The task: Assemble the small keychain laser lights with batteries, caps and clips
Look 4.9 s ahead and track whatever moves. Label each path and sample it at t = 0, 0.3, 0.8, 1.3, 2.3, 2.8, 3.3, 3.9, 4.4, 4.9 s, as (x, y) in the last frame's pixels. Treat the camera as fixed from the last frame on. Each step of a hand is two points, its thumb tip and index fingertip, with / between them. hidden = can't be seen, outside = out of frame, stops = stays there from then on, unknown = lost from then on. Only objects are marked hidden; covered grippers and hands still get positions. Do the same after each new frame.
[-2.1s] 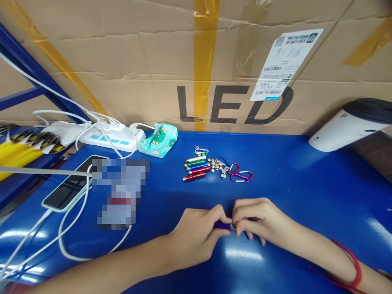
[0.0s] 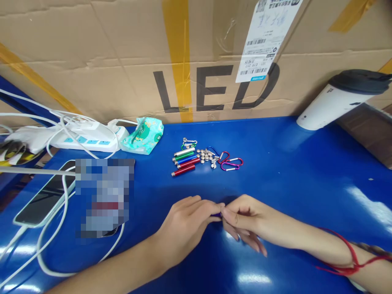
purple laser light: (216, 215) (211, 209) (210, 210) (216, 209) (216, 207) (217, 212) (215, 209) (212, 206) (204, 197) (197, 192)
left hand: (216, 213)/(224, 217) (213, 209)/(222, 209) (213, 210)/(222, 210) (217, 214)/(227, 208) (214, 210)/(225, 201) (215, 213)/(221, 216) (212, 210)/(224, 205) (214, 209)/(224, 204) (210, 198)/(214, 181) (210, 199)/(210, 184)
right hand: (216, 213)/(234, 241) (216, 209)/(229, 224) (228, 213)/(222, 213) (227, 205)/(228, 213) (222, 204)/(231, 214) (221, 207)/(227, 214) (218, 207)/(228, 217) (225, 207)/(224, 202) (227, 191)/(226, 174) (233, 175)/(231, 171)

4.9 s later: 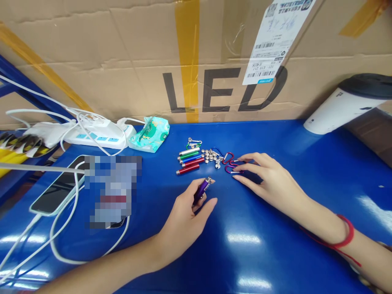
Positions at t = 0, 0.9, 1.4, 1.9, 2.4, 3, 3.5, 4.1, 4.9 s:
purple laser light: (202, 189) (204, 198) (208, 202) (214, 203) (215, 203) (214, 202) (245, 154) (255, 148) (253, 150)
purple carabiner clip: (233, 169) (219, 203) (221, 205) (231, 188) (222, 193) (231, 199) hidden hidden (266, 168)
left hand: (213, 197)/(214, 182) (214, 197)/(205, 209) (216, 203)/(209, 214) (218, 203)/(219, 214) (218, 204)/(219, 214) (218, 203)/(223, 198) (203, 190)/(212, 176) (216, 211)/(225, 200) (204, 200)/(208, 180)
right hand: (237, 175)/(235, 172) (226, 210)/(216, 196) (225, 208)/(220, 205) (237, 192)/(231, 189) (230, 199)/(223, 192) (221, 211)/(213, 178) (254, 161)/(246, 153) (259, 153)/(257, 145) (236, 191)/(225, 187)

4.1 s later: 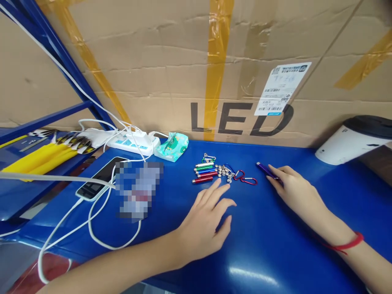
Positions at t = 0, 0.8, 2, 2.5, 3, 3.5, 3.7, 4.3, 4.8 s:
red laser light: (203, 180) (201, 179) (229, 218) (231, 222) (221, 211) (218, 209) (214, 208) (217, 210) (218, 208)
left hand: (227, 216)/(236, 209) (216, 208)/(221, 191) (224, 214)/(237, 202) (234, 219)/(239, 232) (226, 203)/(227, 220) (227, 201)/(230, 209) (225, 198)/(229, 207) (226, 201)/(227, 214) (224, 200)/(225, 214)
right hand: (268, 173)/(267, 166) (246, 202)/(236, 198) (238, 202)/(228, 189) (233, 195)/(220, 187) (226, 190)/(216, 182) (226, 192)/(221, 184) (227, 192)/(222, 189) (230, 193)/(226, 192) (231, 201)/(226, 195)

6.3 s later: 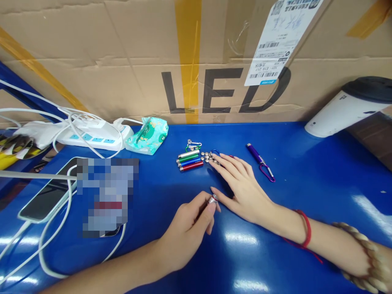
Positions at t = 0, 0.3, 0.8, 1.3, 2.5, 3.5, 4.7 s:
red laser light: (210, 202) (210, 204) (209, 204) (209, 205) (206, 203) (206, 205) (195, 186)
left hand: (214, 199)/(218, 214) (214, 200)/(218, 216) (215, 201)/(217, 218) (216, 201)/(218, 217) (212, 200)/(215, 216) (213, 202)/(218, 220) (200, 184)/(206, 196)
right hand: (214, 186)/(208, 163) (212, 190)/(205, 166) (214, 194)/(201, 176) (216, 191)/(204, 189) (211, 196)/(213, 194) (211, 195)/(208, 193) (210, 197)/(210, 195)

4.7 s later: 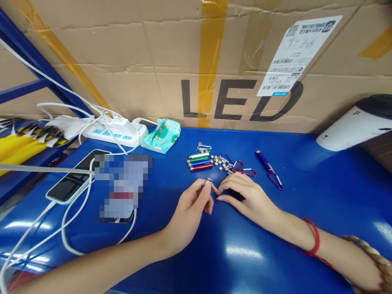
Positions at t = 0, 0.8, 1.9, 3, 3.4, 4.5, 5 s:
red laser light: (206, 184) (218, 193) (219, 200) (211, 190) (211, 191) (214, 200) (214, 196)
silver button battery: hidden hidden hidden (218, 185) (217, 188) (222, 193) hidden
left hand: (212, 181)/(216, 194) (225, 193)/(223, 209) (224, 198)/(222, 218) (217, 188)/(218, 204) (217, 187)/(219, 205) (223, 196)/(223, 213) (221, 193)/(222, 209)
right hand: (219, 197)/(218, 195) (225, 192)/(220, 193) (226, 202)/(224, 199) (222, 189)/(216, 179) (221, 191)/(218, 188) (232, 198)/(224, 197) (227, 196)/(226, 191)

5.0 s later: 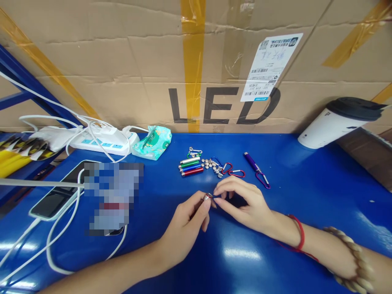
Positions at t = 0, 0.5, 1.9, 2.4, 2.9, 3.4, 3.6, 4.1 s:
red laser light: (203, 201) (200, 201) (212, 215) (210, 211) (210, 212) (211, 214) (209, 213) (206, 213)
silver end cap: (219, 176) (217, 171) (224, 216) (221, 211) (222, 212) (223, 215) (220, 211) (217, 208)
left hand: (210, 197)/(212, 213) (208, 194)/(212, 208) (218, 216)/(223, 223) (218, 211)/(221, 218) (219, 214)/(223, 219) (218, 215)/(222, 222) (216, 213)/(220, 224) (214, 212)/(221, 218)
right hand: (216, 199)/(214, 194) (222, 178)/(219, 173) (221, 214)/(228, 214) (220, 209)/(227, 210) (221, 212)/(227, 213) (220, 215)/(226, 214) (217, 214)/(226, 213) (217, 214)/(222, 213)

